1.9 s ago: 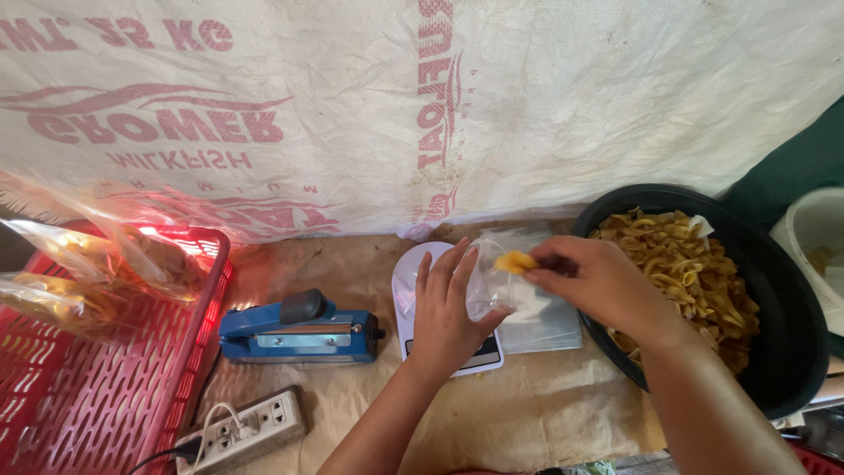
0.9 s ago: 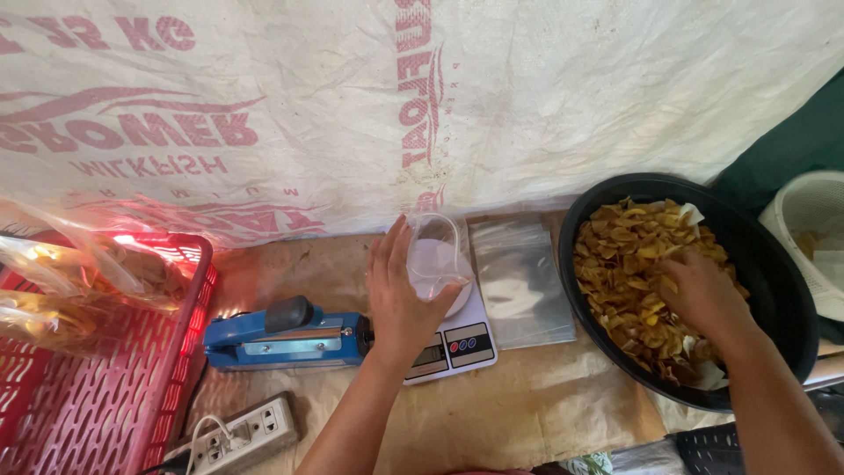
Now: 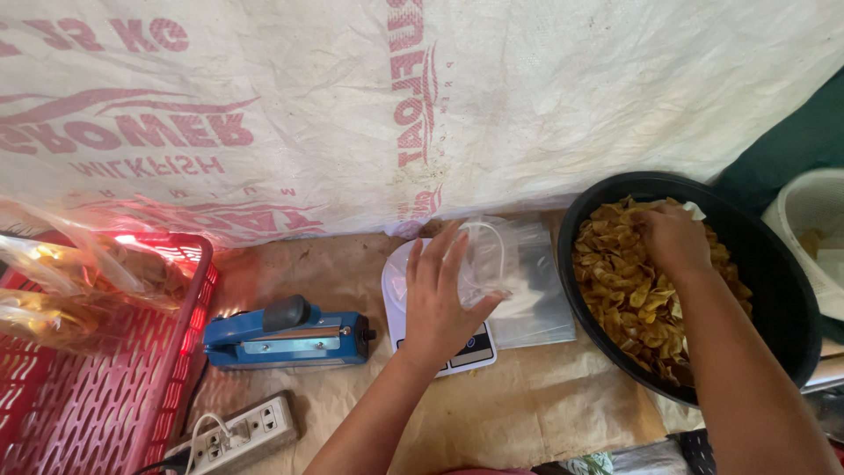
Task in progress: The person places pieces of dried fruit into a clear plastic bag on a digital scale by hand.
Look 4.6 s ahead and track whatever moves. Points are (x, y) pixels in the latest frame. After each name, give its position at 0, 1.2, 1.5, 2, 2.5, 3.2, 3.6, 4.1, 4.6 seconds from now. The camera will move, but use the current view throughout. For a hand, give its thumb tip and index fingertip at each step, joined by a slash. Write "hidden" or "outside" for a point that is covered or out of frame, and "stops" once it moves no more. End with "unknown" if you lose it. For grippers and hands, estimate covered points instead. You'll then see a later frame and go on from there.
clear plastic bag: (475, 264) (465, 260) (461, 260) (484, 265) (491, 265) (463, 260) (452, 263) stops
oval yellow banana chip: hidden hidden (648, 265) (609, 235) (499, 254) hidden hidden hidden hidden
left hand: (500, 295)/(462, 236) (495, 288)/(449, 228) (494, 289)/(447, 230) (511, 296)/(475, 234) (521, 296)/(477, 232) (492, 289)/(448, 230) (482, 289)/(437, 231) stops
right hand: (642, 226)/(637, 215) (637, 293)/(636, 263) (668, 265)/(670, 255) (621, 242)/(614, 232) (509, 256)/(502, 239) (612, 305)/(600, 267) (654, 272)/(660, 254) (634, 263)/(627, 248) (643, 290)/(644, 263)

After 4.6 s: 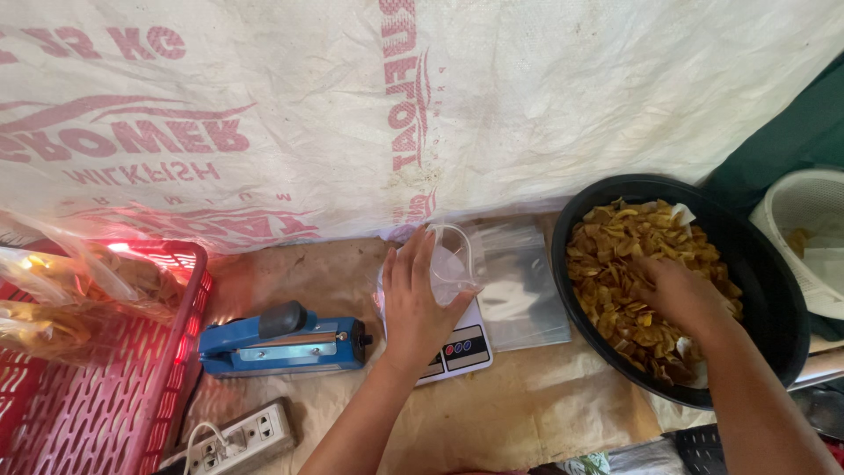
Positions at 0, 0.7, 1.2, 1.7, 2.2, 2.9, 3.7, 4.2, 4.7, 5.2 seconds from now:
clear plastic bag: (446, 264) (464, 269) (478, 269) (440, 266) (442, 267) (474, 273) (433, 263) (435, 268) (438, 268) (472, 273)
broad golden banana chip: hidden (609, 244) (486, 241) hidden hidden hidden hidden hidden hidden hidden
small bunch of banana chips: hidden hidden hidden hidden (654, 295) (563, 249) hidden hidden hidden hidden
long yellow banana chip: hidden hidden hidden hidden hidden hidden hidden hidden (638, 277) (524, 250)
left hand: (473, 290)/(430, 235) (491, 299)/(451, 241) (503, 300)/(458, 240) (470, 292)/(421, 236) (472, 292)/(422, 239) (499, 304)/(458, 246) (463, 288)/(409, 232) (460, 296)/(410, 237) (464, 294)/(416, 238) (502, 300)/(458, 243)
right hand: (637, 291)/(637, 264) (620, 243)/(613, 220) (481, 251)/(475, 225) (618, 245)/(619, 230) (651, 298)/(651, 284) (567, 239)/(551, 229) (604, 272)/(615, 229) (627, 308)/(649, 268) (644, 279)/(655, 256) (537, 252)/(534, 225)

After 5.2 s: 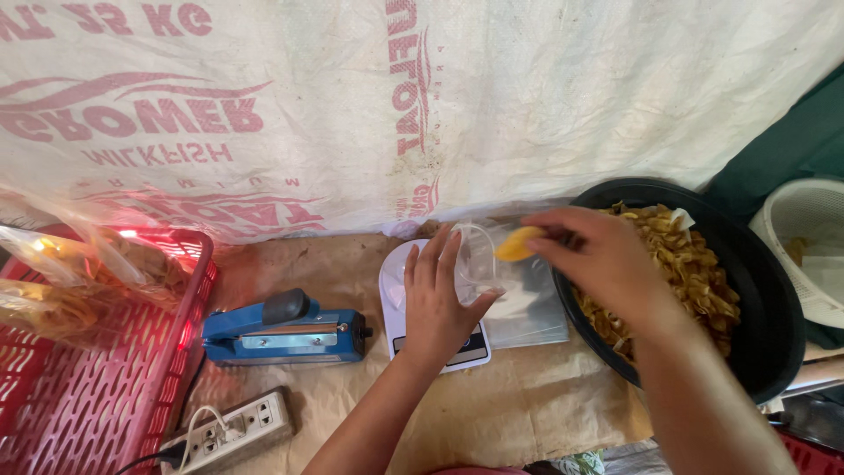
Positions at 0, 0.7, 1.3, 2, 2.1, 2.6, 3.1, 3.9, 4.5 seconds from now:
clear plastic bag: (468, 265) (431, 255) (457, 264) (433, 258) (436, 258) (443, 257) (443, 258) (449, 263) (449, 265)
long yellow banana chip: (518, 243) (425, 248) (455, 257) (429, 255) (433, 256) (441, 255) (441, 256) (446, 262) (446, 263)
left hand: (498, 293)/(455, 235) (457, 278)/(406, 223) (486, 291)/(444, 236) (459, 281)/(408, 228) (460, 282)/(413, 229) (468, 284)/(420, 229) (470, 283)/(422, 230) (475, 290)/(430, 238) (475, 292)/(432, 239)
right hand: (531, 245)/(529, 220) (645, 325)/(646, 304) (586, 245)/(582, 235) (671, 294)/(705, 284) (661, 309)/(704, 294) (624, 284)/(646, 259) (633, 295)/(641, 282) (638, 295)/(629, 275) (633, 306)/(620, 286)

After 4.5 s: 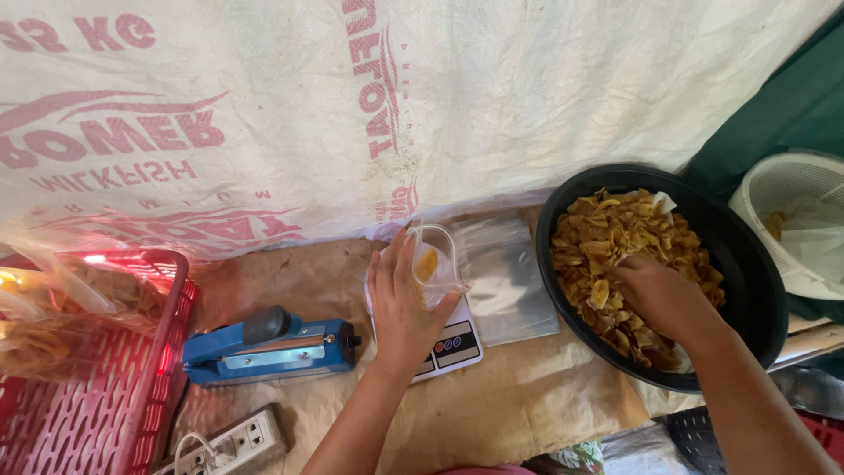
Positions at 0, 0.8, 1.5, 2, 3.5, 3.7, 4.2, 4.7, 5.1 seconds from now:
clear plastic bag: (430, 264) (428, 263) (430, 264) (431, 264) (432, 263) (436, 264) (465, 262) (440, 258) (449, 258)
long yellow banana chip: (427, 263) (424, 262) (426, 263) (427, 263) (428, 262) (431, 263) (457, 262) (435, 256) (444, 257)
small yellow banana chip: hidden hidden (635, 273) (643, 274) (649, 267) (641, 268) (472, 251) hidden hidden
left hand: (459, 290)/(409, 239) (456, 290)/(406, 240) (458, 290)/(407, 240) (457, 290)/(408, 240) (462, 288)/(410, 239) (463, 291)/(415, 239) (492, 287)/(443, 234) (468, 281)/(416, 229) (478, 282)/(429, 230)
right hand: (620, 289)/(605, 270) (629, 288)/(609, 269) (651, 282)/(638, 263) (647, 281)/(638, 266) (645, 270)/(655, 259) (637, 268)/(646, 261) (490, 256)/(495, 234) (603, 259)/(600, 238) (584, 220)/(584, 210)

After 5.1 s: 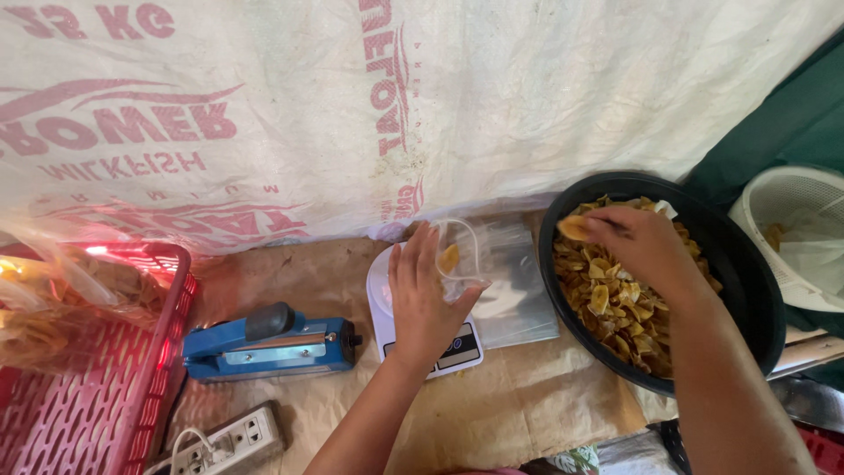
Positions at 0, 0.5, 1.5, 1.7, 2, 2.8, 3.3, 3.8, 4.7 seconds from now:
clear plastic bag: (454, 260) (434, 256) (432, 258) (434, 258) (444, 259) (420, 253) (432, 251) (421, 254) (436, 257)
small yellow banana chip: hidden hidden hidden (623, 257) (602, 235) hidden hidden hidden hidden
left hand: (482, 285)/(434, 232) (464, 281)/(411, 228) (460, 282)/(408, 229) (464, 282)/(413, 230) (473, 283)/(422, 232) (455, 273)/(390, 211) (465, 280)/(406, 215) (452, 282)/(393, 220) (461, 287)/(409, 229)
right hand: (588, 225)/(588, 215) (569, 187)/(567, 177) (644, 253)/(643, 240) (621, 264)/(625, 245) (614, 234)/(614, 225) (644, 196)/(659, 186) (610, 258)/(616, 241) (648, 271)/(673, 268) (639, 257)/(639, 247)

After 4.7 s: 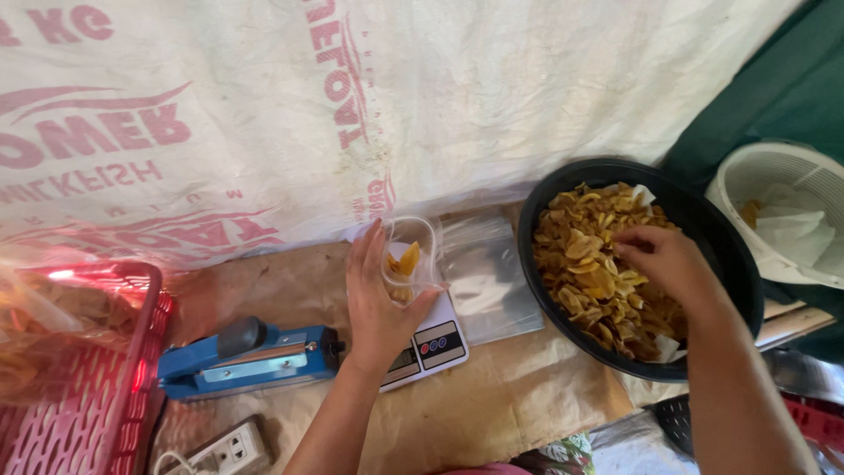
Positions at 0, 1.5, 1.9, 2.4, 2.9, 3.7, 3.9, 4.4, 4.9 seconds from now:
clear plastic bag: (409, 260) (434, 262) (443, 264) (411, 261) (431, 266) (420, 264) (426, 264) (428, 269) (439, 260)
long yellow banana chip: hidden (588, 243) (497, 229) hidden hidden hidden hidden hidden hidden
yellow banana chip: hidden hidden hidden hidden hidden hidden (612, 261) (598, 219) (433, 244)
left hand: (437, 288)/(379, 233) (462, 290)/(413, 237) (469, 289)/(419, 238) (438, 283)/(382, 237) (459, 292)/(410, 243) (450, 289)/(393, 240) (457, 290)/(404, 240) (456, 295)/(406, 243) (467, 288)/(410, 236)
right hand: (615, 250)/(615, 240) (605, 248)/(611, 242) (521, 235)/(521, 216) (593, 251)/(595, 239) (584, 238)/(585, 231) (613, 267)/(630, 252) (614, 267)/(624, 262) (603, 224)/(602, 222) (442, 246)/(443, 225)

